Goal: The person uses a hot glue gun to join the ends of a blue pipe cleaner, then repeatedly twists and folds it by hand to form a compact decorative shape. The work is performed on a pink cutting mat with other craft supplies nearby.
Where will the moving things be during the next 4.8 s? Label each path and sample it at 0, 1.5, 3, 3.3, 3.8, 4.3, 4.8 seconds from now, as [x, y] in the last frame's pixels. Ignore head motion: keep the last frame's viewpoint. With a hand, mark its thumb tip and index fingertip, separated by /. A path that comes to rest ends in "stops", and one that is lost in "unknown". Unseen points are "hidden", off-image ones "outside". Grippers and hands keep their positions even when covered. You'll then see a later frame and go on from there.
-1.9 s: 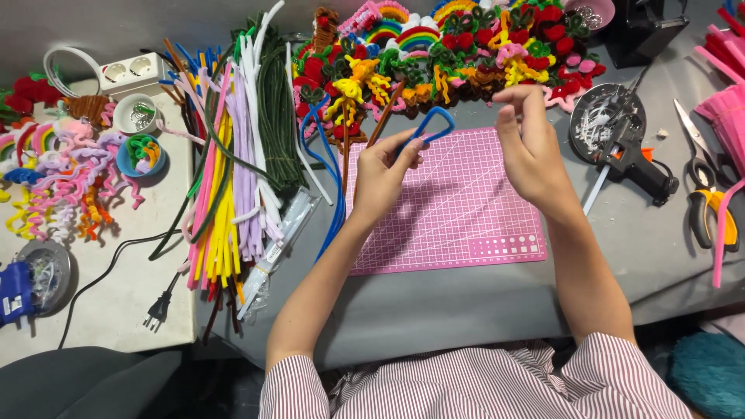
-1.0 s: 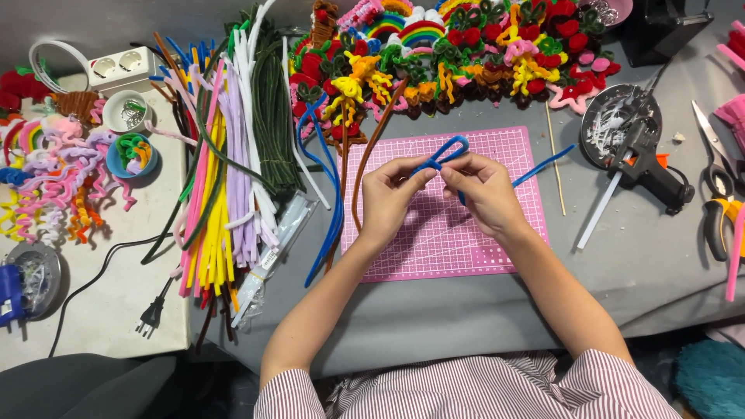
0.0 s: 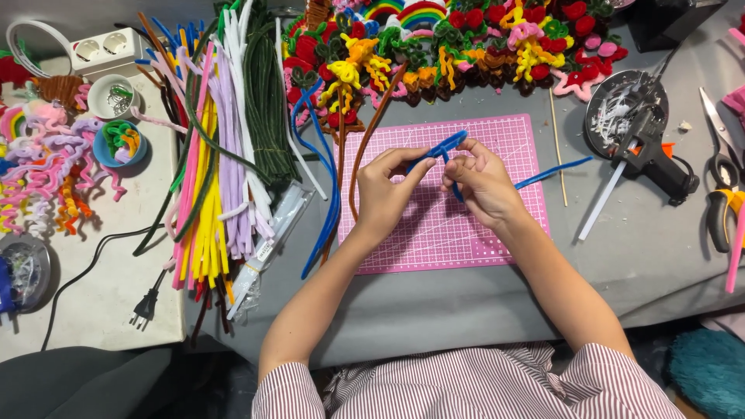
blue pipe cleaner: [441, 150] [446, 152] [451, 171] [451, 172] [437, 164] stops
left hand: [433, 162]/[430, 149] [435, 161]/[437, 148] [434, 175]/[438, 174] [435, 178]/[437, 176] [428, 164]/[430, 153] [431, 164]/[435, 162] [426, 162]/[430, 155]
right hand: [446, 163]/[453, 149] [438, 161]/[443, 153] [448, 165]/[446, 152] [446, 153]/[437, 141] [446, 160]/[432, 154] [452, 160]/[442, 149] [442, 179]/[445, 170]

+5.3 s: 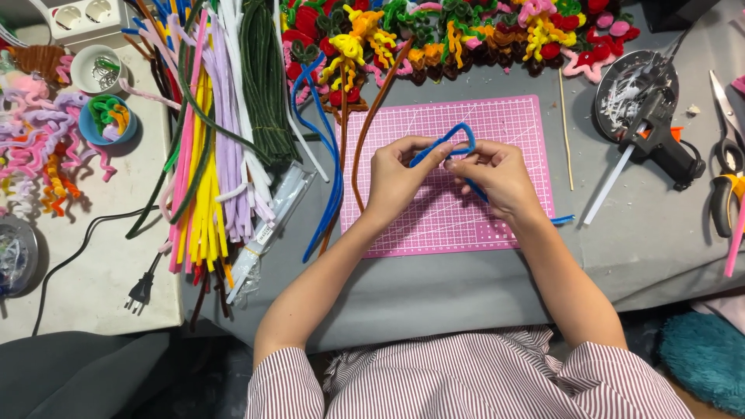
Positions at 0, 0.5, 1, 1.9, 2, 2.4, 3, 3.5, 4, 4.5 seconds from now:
blue pipe cleaner: [449, 142] [447, 146] [447, 144] [446, 158] [444, 157] [439, 152] stops
left hand: [447, 146]/[441, 139] [441, 146]/[441, 141] [446, 147]/[445, 137] [452, 164]/[453, 147] [450, 165]/[450, 153] [450, 156]/[451, 147] [449, 149]/[452, 145] [432, 137]/[438, 138] [443, 143]/[445, 144] [438, 139]/[438, 145]
right hand: [448, 165]/[452, 150] [441, 168]/[444, 158] [453, 171]/[447, 176] [457, 145]/[446, 138] [459, 144]/[449, 138] [459, 144]/[450, 139] [458, 140]/[450, 135] [449, 164]/[451, 156] [454, 164]/[454, 154] [443, 165]/[445, 160]

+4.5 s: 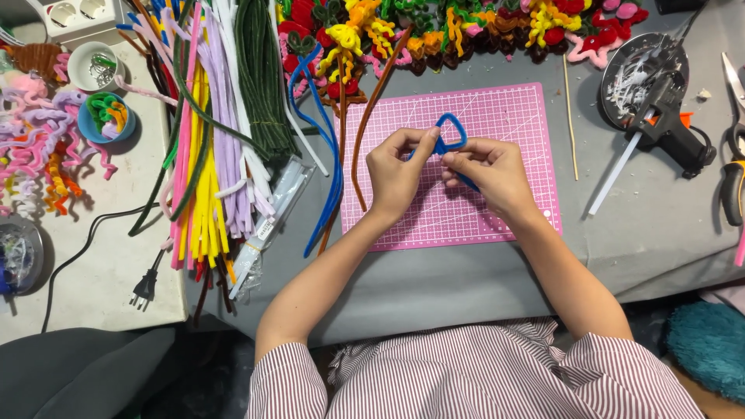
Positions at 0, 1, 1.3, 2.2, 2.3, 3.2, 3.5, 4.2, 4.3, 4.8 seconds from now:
blue pipe cleaner: [443, 140] [443, 134] [458, 157] [437, 139] [438, 138] [445, 133] [447, 134] [444, 145] [445, 147] [464, 177]
left hand: [436, 130]/[437, 136] [439, 127]/[441, 123] [455, 156]/[457, 138] [431, 136]/[436, 131] [429, 134]/[434, 128] [443, 141]/[439, 121] [448, 145]/[441, 116] [443, 136]/[446, 130] [445, 137]/[449, 131] [464, 176]/[467, 167]
right hand: [443, 157]/[445, 152] [447, 156]/[444, 163] [459, 146]/[453, 135] [447, 150]/[447, 141] [445, 152]/[448, 146] [454, 148]/[459, 142] [451, 149]/[455, 143] [446, 158]/[444, 155] [452, 162]/[448, 167] [463, 149]/[464, 141]

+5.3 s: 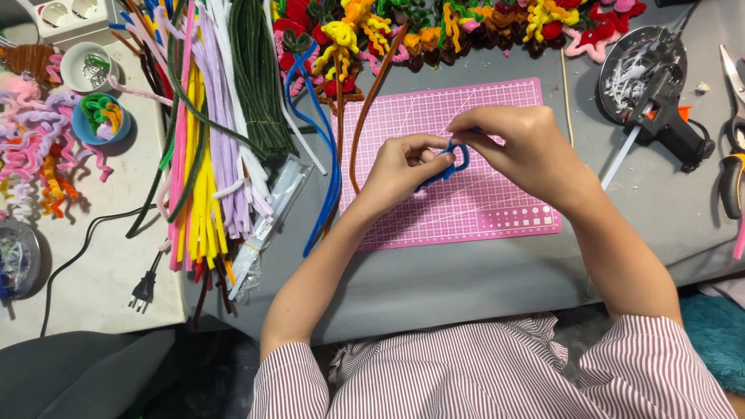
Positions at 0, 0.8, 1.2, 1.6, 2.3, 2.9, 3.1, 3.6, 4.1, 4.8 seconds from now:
blue pipe cleaner: [448, 165] [449, 149] [454, 150] [456, 145] [460, 139] [457, 141] [455, 144] [454, 162] [470, 168] [472, 170]
left hand: [452, 159]/[453, 147] [447, 141]/[445, 126] [457, 151]/[450, 129] [455, 150]/[448, 126] [456, 151]/[457, 128] [454, 156]/[455, 127] [455, 159]/[459, 134] [454, 167]/[460, 150] [458, 171]/[462, 167] [461, 175]/[466, 171]
right hand: [460, 134]/[450, 132] [461, 161]/[470, 150] [482, 137]/[477, 131] [482, 118]/[478, 118] [458, 149]/[465, 119] [458, 148]/[461, 122] [456, 153]/[457, 126] [457, 153]/[455, 136] [462, 153]/[454, 153] [468, 155]/[458, 162]

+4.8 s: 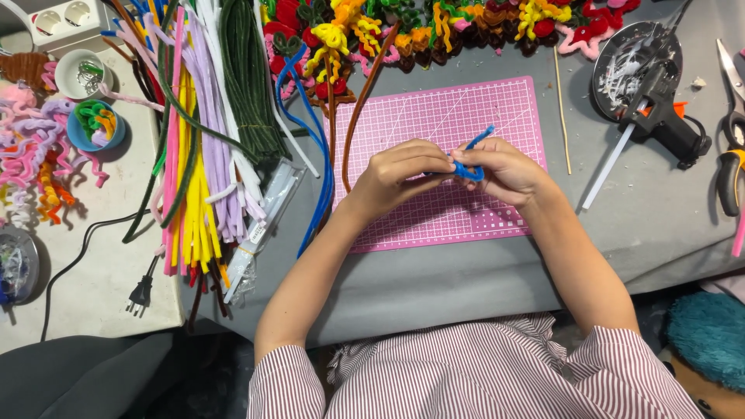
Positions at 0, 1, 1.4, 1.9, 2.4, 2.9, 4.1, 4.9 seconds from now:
blue pipe cleaner: [463, 170] [443, 150] [439, 147] [428, 136] [425, 146] [431, 150] [434, 159] [439, 151]
left hand: [450, 177]/[455, 172] [450, 163]/[445, 138] [447, 157]/[445, 133] [431, 134]/[433, 122] [427, 128]/[428, 124] [436, 132]/[437, 125] [437, 145]/[435, 132] [443, 140]/[440, 122]
right hand: [460, 155]/[451, 162] [451, 146]/[454, 133] [450, 141]/[447, 128] [445, 143]/[441, 133] [444, 148]/[441, 140] [452, 139]/[461, 125] [449, 154]/[459, 125] [451, 140]/[476, 118]

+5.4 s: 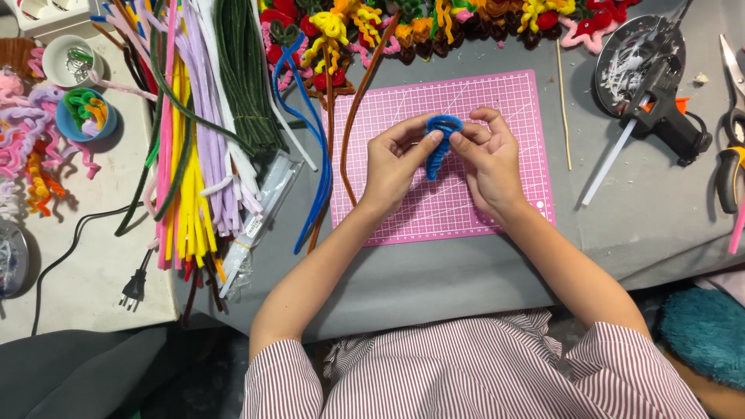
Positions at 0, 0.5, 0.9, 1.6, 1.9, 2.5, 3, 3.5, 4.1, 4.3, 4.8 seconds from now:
blue pipe cleaner: [439, 145] [444, 148] [445, 131] [450, 133] [450, 132] [449, 139] [451, 140] [444, 146] [449, 139] [450, 140] [444, 146]
left hand: [441, 133]/[438, 109] [451, 139]/[443, 116] [430, 140]/[437, 128] [440, 146]/[440, 126] [444, 145]/[442, 122] [444, 145]/[446, 129] [440, 140]/[440, 124] [435, 146]/[435, 128] [434, 150]/[436, 120] [433, 150]/[435, 132] [423, 149]/[426, 130]
right hand: [453, 134]/[474, 116] [460, 129]/[480, 126] [465, 126]/[462, 104] [453, 140]/[469, 112] [455, 138]/[471, 115] [449, 137]/[453, 122] [440, 148]/[446, 127] [436, 156]/[445, 135] [454, 145]/[459, 118] [452, 149]/[455, 125] [457, 150]/[463, 132]

